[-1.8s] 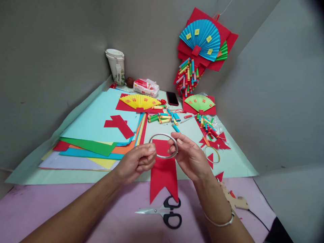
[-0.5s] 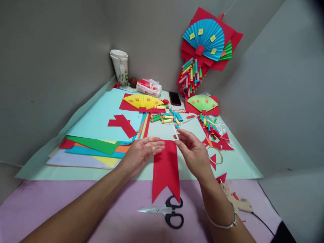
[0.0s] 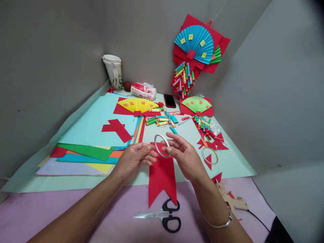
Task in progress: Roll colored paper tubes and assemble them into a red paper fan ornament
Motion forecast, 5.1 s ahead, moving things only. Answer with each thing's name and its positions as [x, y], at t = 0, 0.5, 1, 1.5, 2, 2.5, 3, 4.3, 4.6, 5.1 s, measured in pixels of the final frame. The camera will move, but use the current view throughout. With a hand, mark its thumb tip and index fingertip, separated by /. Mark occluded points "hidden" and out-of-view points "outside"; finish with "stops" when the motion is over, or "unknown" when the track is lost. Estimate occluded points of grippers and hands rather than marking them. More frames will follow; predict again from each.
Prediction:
thin white tape roll: [163, 146] [166, 143] [163, 152] [161, 156] [155, 146] [166, 138] [168, 137] [152, 147] [148, 147] [158, 146]
left hand: [154, 145]/[155, 149] [149, 142]/[147, 150] [150, 147]/[151, 143] [154, 146]/[153, 151] [145, 139]/[145, 144] [141, 142]/[148, 140] [145, 141]/[148, 146] [146, 140]/[148, 146] [145, 139]/[142, 148] [148, 142]/[146, 150]
right hand: [167, 148]/[167, 135] [179, 139]/[177, 132] [173, 142]/[170, 136] [169, 145]/[165, 140] [166, 147]/[163, 148] [178, 139]/[174, 138] [179, 137]/[175, 137] [160, 149]/[156, 149] [154, 158]/[147, 156] [160, 158]/[152, 156]

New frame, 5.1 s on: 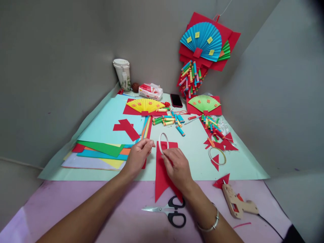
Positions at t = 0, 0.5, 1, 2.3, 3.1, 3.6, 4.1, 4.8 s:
thin white tape roll: [164, 144] [171, 144] [167, 148] [159, 152] [161, 154] [156, 158] stops
left hand: [154, 141]/[153, 148] [152, 139]/[151, 144] [161, 146]/[162, 153] [161, 150]/[161, 153] [159, 145]/[158, 147] [162, 147]/[160, 151] [162, 148]/[159, 152] [162, 148]/[162, 151]
right hand: [165, 156]/[159, 153] [180, 149]/[177, 148] [175, 152]/[172, 151] [165, 161]/[161, 157] [172, 155]/[169, 152] [167, 159]/[164, 156] stops

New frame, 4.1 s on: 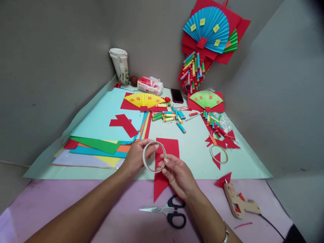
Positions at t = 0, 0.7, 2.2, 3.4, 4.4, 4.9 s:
thin white tape roll: [154, 157] [155, 156] [160, 155] [165, 165] [165, 165] [166, 160]
left hand: [161, 145]/[159, 150] [162, 146]/[161, 149] [158, 144]/[155, 146] [162, 145]/[163, 152] [163, 147]/[160, 156] [161, 144]/[159, 152]
right hand: [165, 159]/[161, 156] [165, 158]/[162, 156] [170, 159]/[166, 155] [175, 154]/[171, 156] [174, 154]/[171, 156] [177, 152]/[173, 152]

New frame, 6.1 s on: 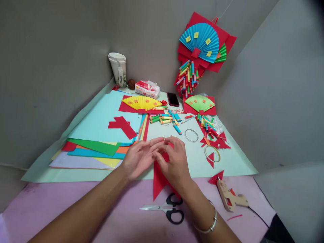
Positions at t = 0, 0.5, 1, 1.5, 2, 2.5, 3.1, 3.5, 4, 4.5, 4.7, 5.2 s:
orange strip with red paper scraps: [206, 140] [206, 140] [206, 140] [206, 140] [206, 140] [206, 136] [222, 134] [223, 140] stops
left hand: [152, 143]/[164, 139] [155, 145]/[164, 135] [157, 146]/[167, 140] [157, 142]/[160, 141] [159, 145]/[160, 146] [164, 149]/[164, 150] stops
right hand: [158, 152]/[158, 150] [158, 150]/[153, 147] [197, 130]/[194, 131] [222, 120]/[224, 117] [217, 126]/[218, 125] [203, 139]/[208, 138] [218, 136]/[221, 138] [222, 136]/[224, 133] [200, 133]/[201, 130] stops

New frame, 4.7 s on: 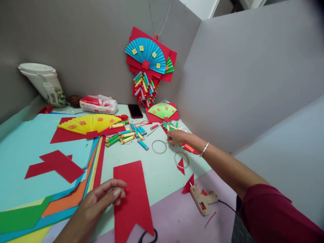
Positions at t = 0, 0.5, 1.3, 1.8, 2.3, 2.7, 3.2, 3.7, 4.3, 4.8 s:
tape roll with yellow core: [182, 159] [182, 159] [182, 159] [182, 159] [186, 152] [183, 151] [161, 162] [127, 188] [136, 194] [130, 192]
left hand: [122, 187]/[126, 187] [121, 187]/[125, 187] [122, 187]/[125, 188] [122, 187]/[126, 187] [122, 188]/[126, 187] [122, 188]/[126, 188] [123, 188]/[128, 186] [120, 189]/[123, 195] [128, 191]/[129, 202] [120, 188]/[123, 195]
right hand: [170, 144]/[171, 142] [170, 144]/[170, 141] [185, 147]/[181, 147] [187, 147]/[183, 147] [189, 147]/[189, 146] [187, 146]/[187, 146] [166, 151]/[163, 151] [132, 172]/[134, 170] [141, 181]/[148, 182] [158, 154]/[158, 153]

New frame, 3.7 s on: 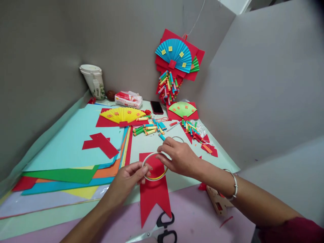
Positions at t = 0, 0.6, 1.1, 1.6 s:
tape roll with yellow core: [155, 167] [159, 175] [156, 171] [149, 154]
left hand: [149, 166]/[150, 173] [155, 170]/[154, 180] [149, 166]/[150, 173] [134, 158]/[138, 157]
right hand: [159, 155]/[159, 154] [165, 165]/[170, 167] [178, 147]/[177, 146] [156, 143]/[157, 148]

